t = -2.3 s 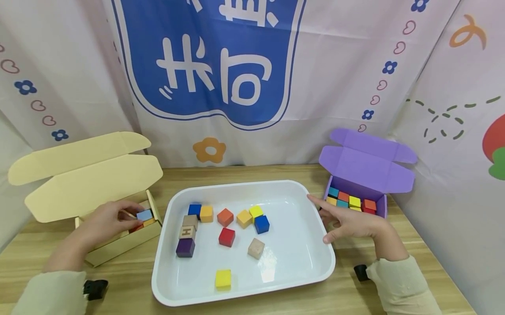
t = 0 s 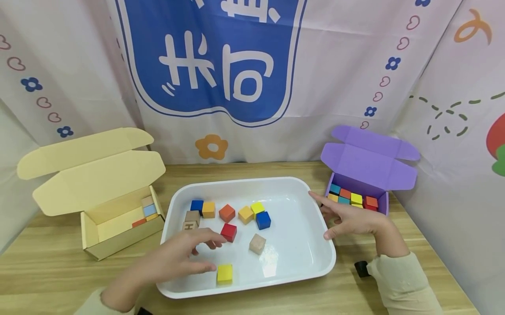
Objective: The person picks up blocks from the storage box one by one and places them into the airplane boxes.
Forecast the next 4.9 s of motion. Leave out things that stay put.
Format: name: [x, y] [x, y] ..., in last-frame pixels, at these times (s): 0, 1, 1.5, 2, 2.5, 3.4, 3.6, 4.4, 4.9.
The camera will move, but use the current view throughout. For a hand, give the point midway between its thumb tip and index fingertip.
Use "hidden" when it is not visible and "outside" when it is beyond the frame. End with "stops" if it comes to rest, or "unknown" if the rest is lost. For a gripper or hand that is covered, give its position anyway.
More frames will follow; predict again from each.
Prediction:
yellow block: [225, 275] [225, 275] [225, 272] [222, 267] [210, 249] [157, 214] [148, 209] [132, 204] [132, 207]
left hand: [216, 255] [224, 270] [222, 275] [218, 267] [205, 248] [150, 215] [141, 210] [124, 204] [125, 207]

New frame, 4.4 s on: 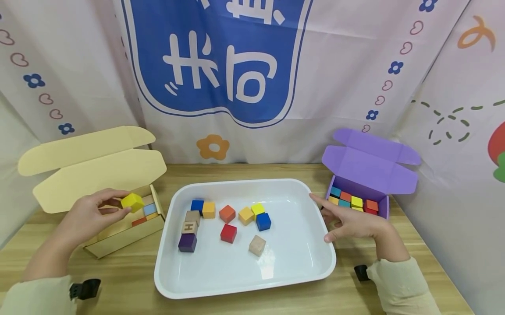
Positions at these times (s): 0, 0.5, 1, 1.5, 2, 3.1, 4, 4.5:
yellow block: [133, 203] [133, 206] [133, 209] [135, 213] stops
left hand: [125, 203] [126, 206] [128, 210] [131, 215] [133, 217] [132, 195] [192, 223] [229, 229]

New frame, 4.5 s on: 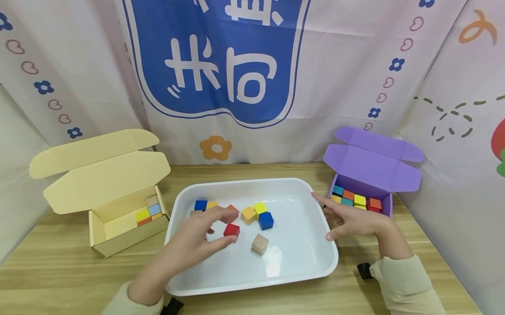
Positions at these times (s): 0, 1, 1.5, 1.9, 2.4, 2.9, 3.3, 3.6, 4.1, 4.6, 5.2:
plain wooden block: [260, 244] [260, 244] [260, 244] [258, 249] [257, 247] [250, 236] [240, 233] [228, 225] [205, 213] [159, 196] [134, 200]
left hand: [231, 228] [258, 238] [257, 242] [255, 247] [252, 244] [244, 235] [235, 231] [221, 225] [197, 212] [151, 193] [127, 197]

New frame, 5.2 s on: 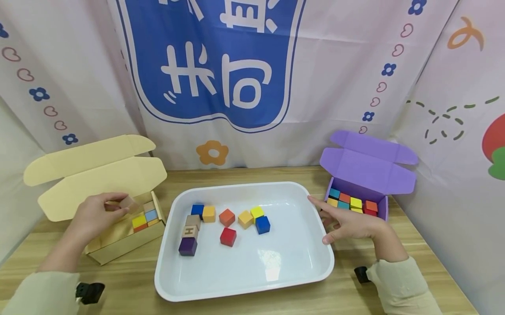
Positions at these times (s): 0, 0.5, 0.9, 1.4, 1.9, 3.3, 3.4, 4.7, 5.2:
left hand: [123, 203] [127, 207] [127, 210] [131, 213] [134, 210] [207, 229] [210, 232] [223, 237] [221, 240]

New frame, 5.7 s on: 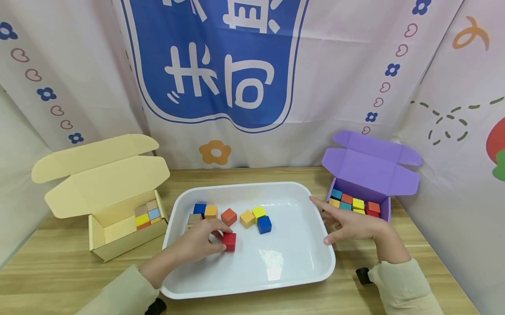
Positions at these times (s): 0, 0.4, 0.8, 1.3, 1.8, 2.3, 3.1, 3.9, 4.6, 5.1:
red block: [229, 242] [223, 234] [205, 225] [170, 210] [127, 210] [123, 224] [128, 229] stops
left hand: [222, 240] [218, 235] [199, 224] [162, 210] [121, 212] [117, 224] [122, 230] [127, 230] [138, 210] [181, 230]

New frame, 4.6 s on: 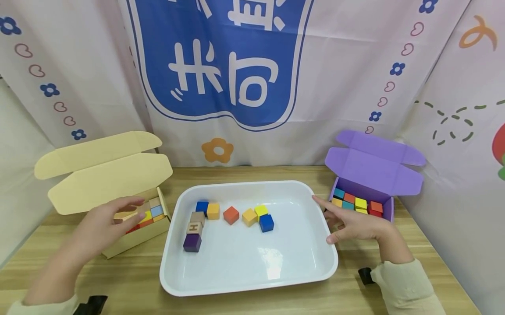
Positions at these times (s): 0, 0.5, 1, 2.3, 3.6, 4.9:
purple block: [192, 242] [192, 242] [192, 242] [196, 249] [195, 239] [126, 215]
left hand: [141, 208] [184, 228] [196, 238] [193, 249] [187, 238] [119, 214]

